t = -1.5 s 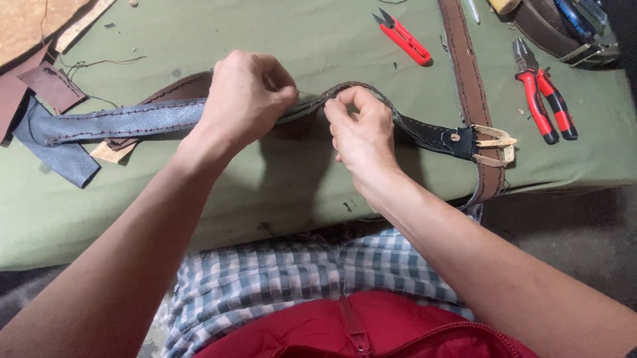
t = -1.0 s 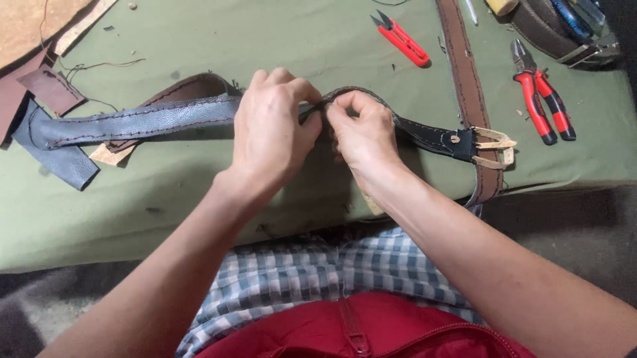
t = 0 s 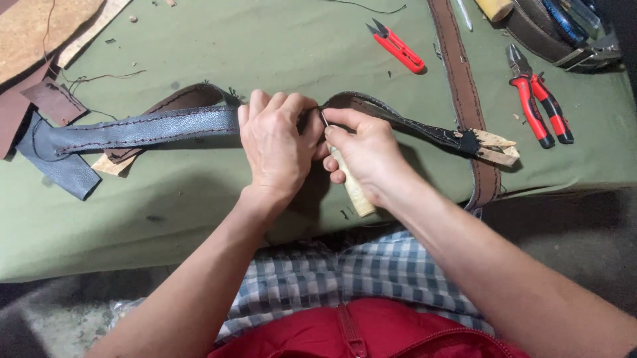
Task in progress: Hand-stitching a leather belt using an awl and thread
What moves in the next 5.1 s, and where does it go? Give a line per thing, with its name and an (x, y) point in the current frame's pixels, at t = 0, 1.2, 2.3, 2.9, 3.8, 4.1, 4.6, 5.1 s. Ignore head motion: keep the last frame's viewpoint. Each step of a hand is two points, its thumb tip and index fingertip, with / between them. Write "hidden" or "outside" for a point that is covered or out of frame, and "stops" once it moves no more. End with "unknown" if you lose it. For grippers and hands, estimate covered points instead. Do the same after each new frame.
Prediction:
stitched leather belt with buckle: (320, 106) (295, 119) (290, 119) (286, 117) (286, 118) (288, 120) (299, 121) (288, 120)
wooden-handled awl: (350, 181) hidden (369, 163) (374, 159) (371, 155) (382, 150) (385, 152) (375, 160)
left hand: (316, 112)/(311, 111) (310, 112)/(305, 114) (306, 110)/(308, 107) (302, 112)/(304, 108) (299, 108)/(306, 102) (301, 112)/(305, 105) (313, 115)/(313, 108) (305, 114)/(296, 98)
right hand: (328, 131)/(325, 114) (339, 132)/(317, 111) (332, 119)/(333, 111) (336, 114)/(344, 107) (335, 122)/(316, 104) (341, 118)/(341, 110) (343, 110)/(346, 112) (335, 125)/(324, 116)

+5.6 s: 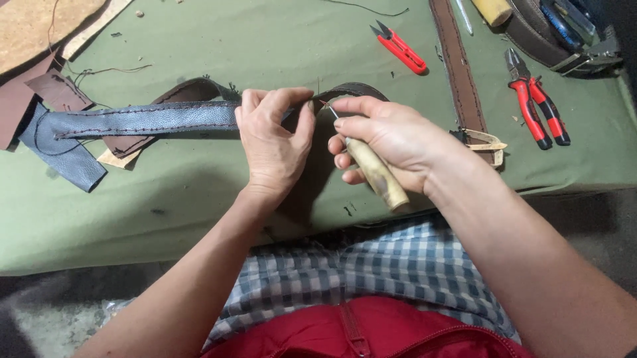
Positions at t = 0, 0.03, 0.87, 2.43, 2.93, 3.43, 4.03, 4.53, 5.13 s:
stitched leather belt with buckle: (292, 113) (292, 113) (296, 112) hidden hidden (275, 79) (320, 111) (333, 112) (338, 111)
wooden-handled awl: (370, 166) (370, 169) (482, 79) (510, 68) stops
right hand: (335, 125)/(333, 108) (334, 126)/(335, 108) (435, 45)/(425, 18) unknown

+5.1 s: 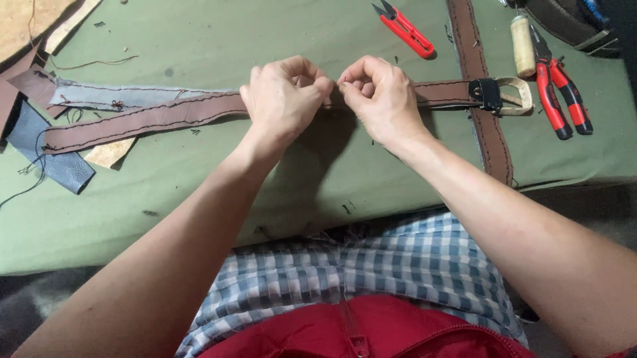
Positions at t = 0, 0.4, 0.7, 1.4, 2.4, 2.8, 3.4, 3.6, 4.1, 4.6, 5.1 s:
stitched leather belt with buckle: (333, 99) (326, 98) (324, 100) (307, 98) (316, 96) (319, 97) (322, 98) (325, 96) (318, 100) (315, 99) (298, 102)
left hand: (322, 83)/(324, 90) (318, 75)/(326, 80) (336, 78)/(326, 81) (317, 64)/(306, 57) (300, 83)/(301, 86) (335, 91)/(333, 89) (333, 93)/(334, 90) (331, 95)/(335, 89) (314, 83)/(309, 82) (302, 80)/(304, 81) (314, 61)/(313, 64)
right hand: (344, 87)/(344, 89) (347, 87)/(346, 89) (349, 90)/(348, 91) (346, 87)/(343, 91) (350, 79)/(348, 84) (343, 86)/(344, 91) (351, 76)/(352, 81) (354, 74)/(357, 80) (336, 75)/(338, 79) (344, 69)/(346, 70) (338, 74)/(341, 67)

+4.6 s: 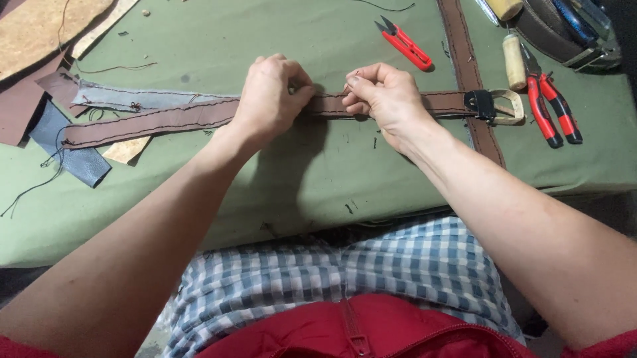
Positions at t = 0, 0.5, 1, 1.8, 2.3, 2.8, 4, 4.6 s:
stitched leather belt with buckle: (320, 105) (304, 108) (297, 107) (322, 108) stops
left hand: (309, 88)/(310, 89) (320, 70)/(319, 73) (356, 66)/(340, 70) (342, 90)/(339, 87) (335, 86)/(339, 89) (335, 83)/(334, 88) (311, 95)/(313, 95) (309, 97)/(313, 98)
right hand: (348, 79)/(349, 79) (342, 83)/(345, 76) (340, 82)/(341, 80) (348, 75)/(344, 78) (345, 81)/(346, 86) (347, 82)/(339, 76) (360, 94)/(361, 100) (335, 85)/(333, 84)

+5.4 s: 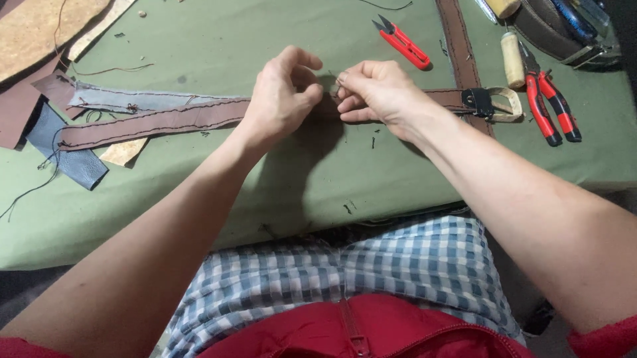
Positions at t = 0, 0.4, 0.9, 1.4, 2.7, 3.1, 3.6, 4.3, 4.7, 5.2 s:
stitched leather belt with buckle: (320, 107) (324, 110) (324, 111) (315, 110) (326, 108) (315, 108) (261, 113) (260, 109) (267, 107) (274, 97)
left hand: (310, 90)/(318, 69) (338, 94)/(337, 89) (333, 91)/(333, 95) (327, 83)/(330, 89) (300, 97)/(302, 97) (300, 111)/(290, 104) (169, 138)/(164, 115) (151, 126)/(149, 98) (152, 107)/(157, 92) (131, 78)/(144, 74)
right hand: (339, 75)/(339, 82) (341, 82)/(344, 87) (343, 95)/(344, 100) (340, 85)/(350, 86) (360, 93)/(364, 96) (357, 102)/(359, 96) (321, 126)/(327, 94) (333, 119)/(337, 83) (403, 122)/(407, 86) (418, 123)/(426, 98)

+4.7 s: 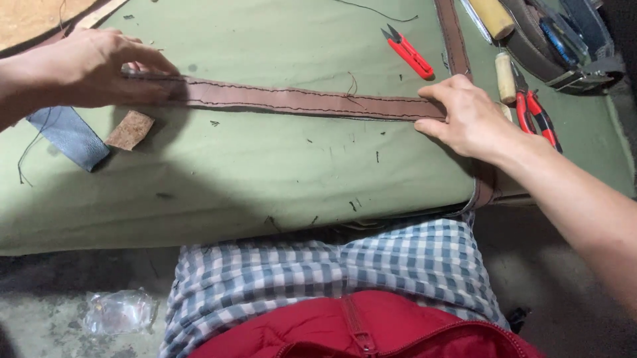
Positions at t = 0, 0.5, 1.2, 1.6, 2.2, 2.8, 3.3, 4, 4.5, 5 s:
stitched leather belt with buckle: (289, 100) (297, 91) (345, 99) (345, 99) (345, 99) (345, 99) (345, 99) (345, 99) (347, 100) (357, 105)
red thread snips: (408, 53) (408, 53) (409, 52) (409, 41) (418, 101) (406, 82) (407, 85) (443, 53) (448, 62) (448, 62)
left hand: (172, 90)/(175, 76) (153, 59)/(165, 56) (318, 88)/(316, 75) (384, 93)/(370, 92) (367, 67)/(362, 75) (376, 59)/(372, 68) (377, 57)/(374, 64) (211, 200)/(214, 189) (367, 104)/(368, 85) (369, 93)/(372, 90)
right hand: (419, 125)/(422, 91) (432, 127)/(440, 104) (418, 58)/(432, 43) (415, 55)/(426, 54) (422, 105)/(418, 113) (403, 85)/(410, 95) (404, 88)/(405, 95) (444, 55)/(464, 26) (378, 94)/(385, 93) (393, 113)/(383, 99)

